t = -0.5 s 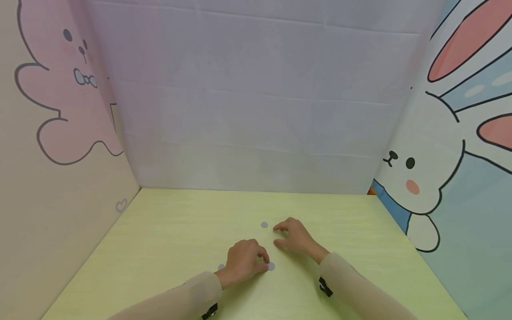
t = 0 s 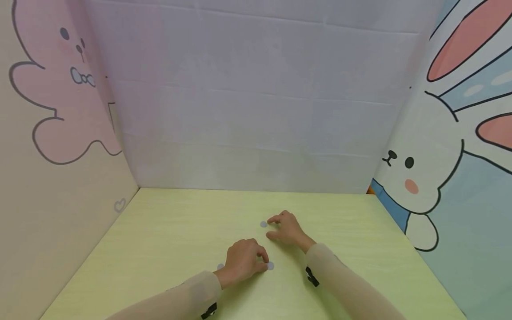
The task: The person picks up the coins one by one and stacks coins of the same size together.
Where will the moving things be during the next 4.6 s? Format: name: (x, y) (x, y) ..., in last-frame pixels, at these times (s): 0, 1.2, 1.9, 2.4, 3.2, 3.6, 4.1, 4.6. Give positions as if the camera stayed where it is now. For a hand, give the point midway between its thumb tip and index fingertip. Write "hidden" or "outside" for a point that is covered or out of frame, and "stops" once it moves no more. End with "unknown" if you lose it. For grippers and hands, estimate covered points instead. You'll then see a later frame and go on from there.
small silver coin: (263, 224) (263, 225) (267, 230) (274, 237) (277, 256) (275, 261) (271, 265) (269, 265)
right hand: (266, 229) (261, 225) (267, 230) (272, 237) (276, 256) (274, 262) (271, 265) (270, 266)

